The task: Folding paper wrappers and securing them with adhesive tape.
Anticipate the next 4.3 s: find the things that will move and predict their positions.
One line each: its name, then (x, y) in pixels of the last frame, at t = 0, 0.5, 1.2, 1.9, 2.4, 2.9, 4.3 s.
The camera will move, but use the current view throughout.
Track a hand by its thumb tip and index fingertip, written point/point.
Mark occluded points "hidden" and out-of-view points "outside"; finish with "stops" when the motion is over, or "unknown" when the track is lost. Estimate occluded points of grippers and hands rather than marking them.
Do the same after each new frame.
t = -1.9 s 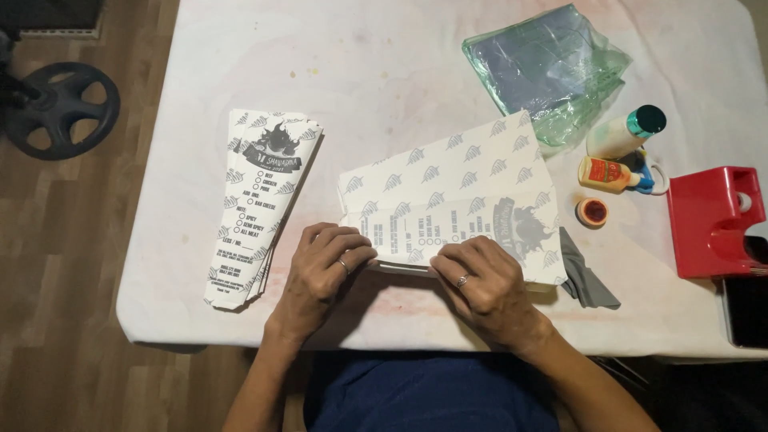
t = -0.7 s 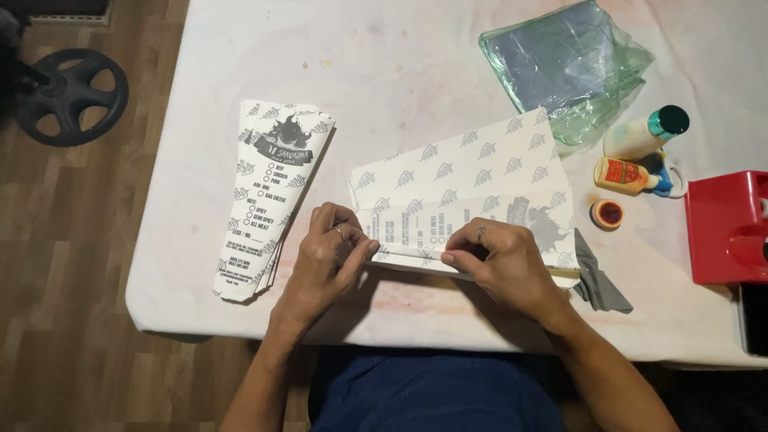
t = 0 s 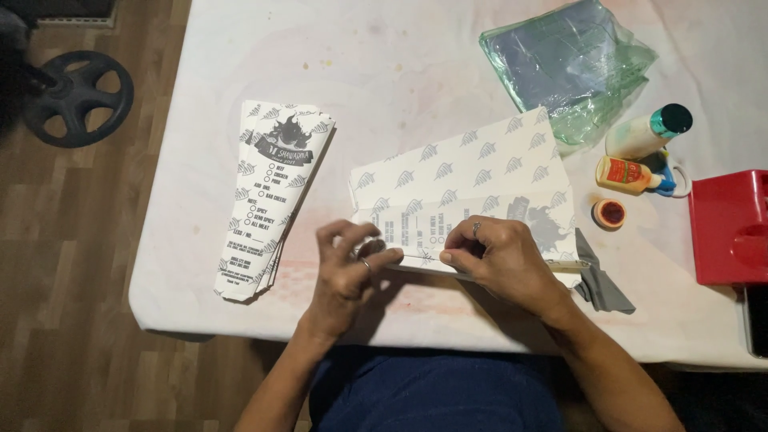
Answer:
small round orange cap: (608, 214) (608, 214) (608, 214) (608, 214) (613, 210) hidden (411, 252)
left hand: (395, 266)/(398, 256) (402, 283)/(431, 258) (394, 283)/(456, 257) (390, 283)/(455, 257) (386, 288)/(456, 257) (392, 287)/(455, 254) (435, 285)/(424, 250)
right hand: (449, 254)/(447, 247) (478, 260)/(486, 261) (490, 261)/(501, 257) (553, 265)/(561, 265) (599, 217)/(619, 213) (524, 285)/(519, 261) (457, 282)/(472, 267)

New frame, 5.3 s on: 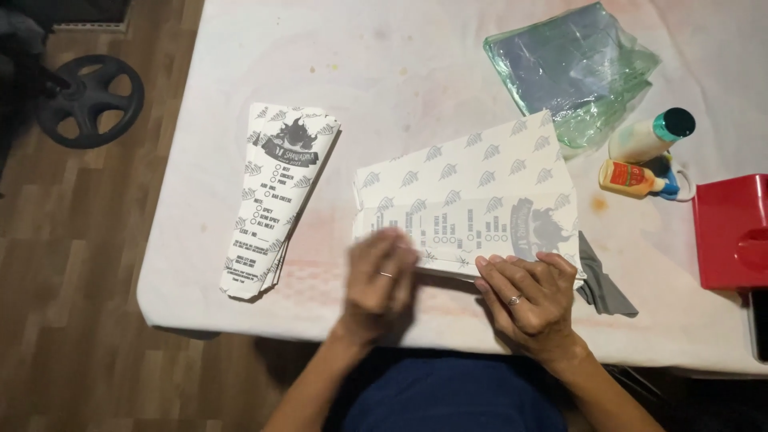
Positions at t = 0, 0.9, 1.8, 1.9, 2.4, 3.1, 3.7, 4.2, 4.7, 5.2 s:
printed paper shawarma wrapper: (470, 205) (466, 200) (460, 199) (457, 207) (461, 214) (464, 217) (467, 219) (467, 219) (468, 223) (467, 225)
left hand: (419, 253)/(414, 248) (443, 285)/(454, 268) (464, 274)/(451, 242) (465, 275)/(450, 243) (452, 274)/(443, 250) (401, 228)/(407, 226) (407, 232)/(420, 230) (410, 234)/(417, 229) (415, 232)/(423, 229) (428, 248)/(429, 248)
right hand: (478, 274)/(478, 265) (483, 254)/(476, 251) (479, 127)/(480, 131) (482, 160)/(486, 162) (461, 244)/(458, 238) (512, 258)/(509, 257) (517, 258)/(516, 252) (523, 247)/(530, 241) (536, 265)/(535, 267) (531, 267)/(520, 265)

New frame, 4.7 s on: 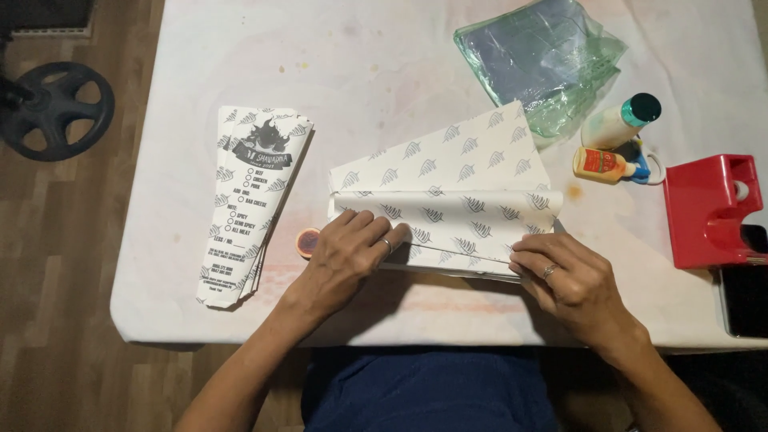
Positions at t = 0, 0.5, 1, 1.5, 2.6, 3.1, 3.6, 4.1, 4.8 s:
printed paper shawarma wrapper: (446, 222) (444, 224) (439, 223) (446, 225) (427, 230) (437, 230) (440, 222) stops
small round orange cap: (308, 242) (308, 242) (308, 242) hidden hidden hidden hidden hidden (579, 205)
left hand: (394, 234)/(402, 230) (409, 249)/(410, 248) (453, 287)/(449, 234) (443, 276)/(463, 243) (442, 282)/(453, 244) (442, 284)/(451, 255) (447, 293)/(454, 243) (459, 302)/(448, 250) (415, 231)/(423, 221)
right hand: (516, 260)/(515, 261) (511, 262)/(501, 260) (508, 287)/(487, 258) (302, 255)/(297, 255) (436, 221)/(418, 202) (354, 222)/(342, 209) (544, 214)/(534, 192) (371, 220)/(348, 207) (583, 215)/(581, 191)

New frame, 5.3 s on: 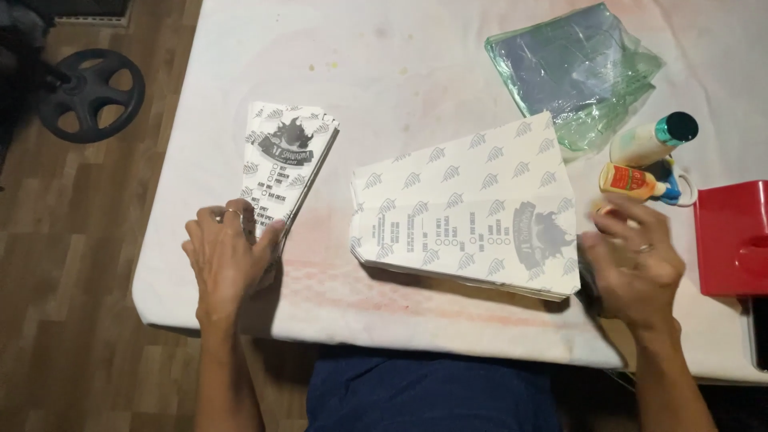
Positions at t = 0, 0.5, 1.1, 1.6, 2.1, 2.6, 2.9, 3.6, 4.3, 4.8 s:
left hand: (279, 222)/(248, 214) (278, 242)/(249, 211) (423, 268)/(418, 244) (421, 261)/(416, 246) (422, 256)/(417, 245) (425, 263)/(417, 250) (422, 260)/(416, 244) stops
right hand: (588, 234)/(612, 202) (487, 275)/(494, 259) (487, 276)/(491, 264) (492, 272)/(488, 263) (496, 270)/(489, 263) (489, 263)/(492, 263) (491, 268)/(492, 264) stops

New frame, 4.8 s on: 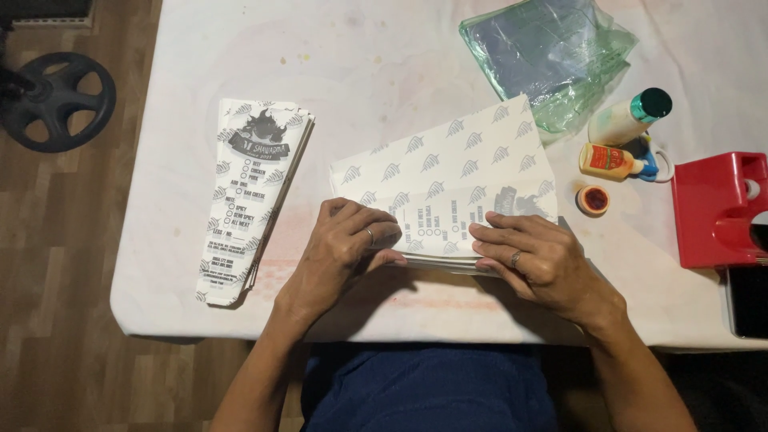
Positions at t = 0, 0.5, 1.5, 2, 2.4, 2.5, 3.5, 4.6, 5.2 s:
left hand: (407, 257)/(399, 233) (407, 256)/(399, 232) (405, 253)/(397, 233) (406, 244)/(396, 234) (404, 246)/(396, 243) (403, 243)/(395, 241) (356, 241)/(351, 245) (350, 231)/(341, 236) (370, 263)/(378, 246)
right hand: (478, 258)/(473, 251) (479, 256)/(475, 253) (479, 252)/(474, 250) (471, 264)/(473, 252) (472, 253)/(474, 251) (451, 261)/(456, 249) (420, 249)/(423, 250) (425, 246)/(422, 236) (427, 248)/(435, 246)

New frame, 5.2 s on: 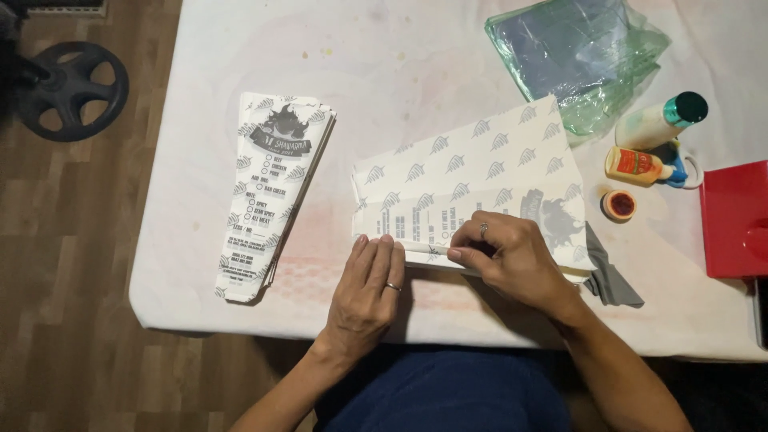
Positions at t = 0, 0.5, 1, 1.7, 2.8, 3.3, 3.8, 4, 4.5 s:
small round orange cap: (618, 205) (618, 205) (618, 205) (618, 205) (620, 204) (609, 227) (596, 256) (590, 270) (412, 246)
left hand: (392, 265)/(400, 247) (388, 275)/(429, 248) (392, 276)/(453, 253) (392, 275)/(456, 257) (420, 284)/(455, 253) (409, 281)/(454, 252) (392, 280)/(453, 254) (395, 271)/(455, 251) (431, 285)/(433, 237)
right hand: (449, 250)/(458, 249) (461, 251)/(476, 246) (479, 254)/(486, 251) (506, 254)/(517, 251) (602, 210)/(624, 208) (537, 278)/(525, 253) (490, 284)/(487, 256) (585, 287)/(589, 263) (406, 263)/(418, 206)

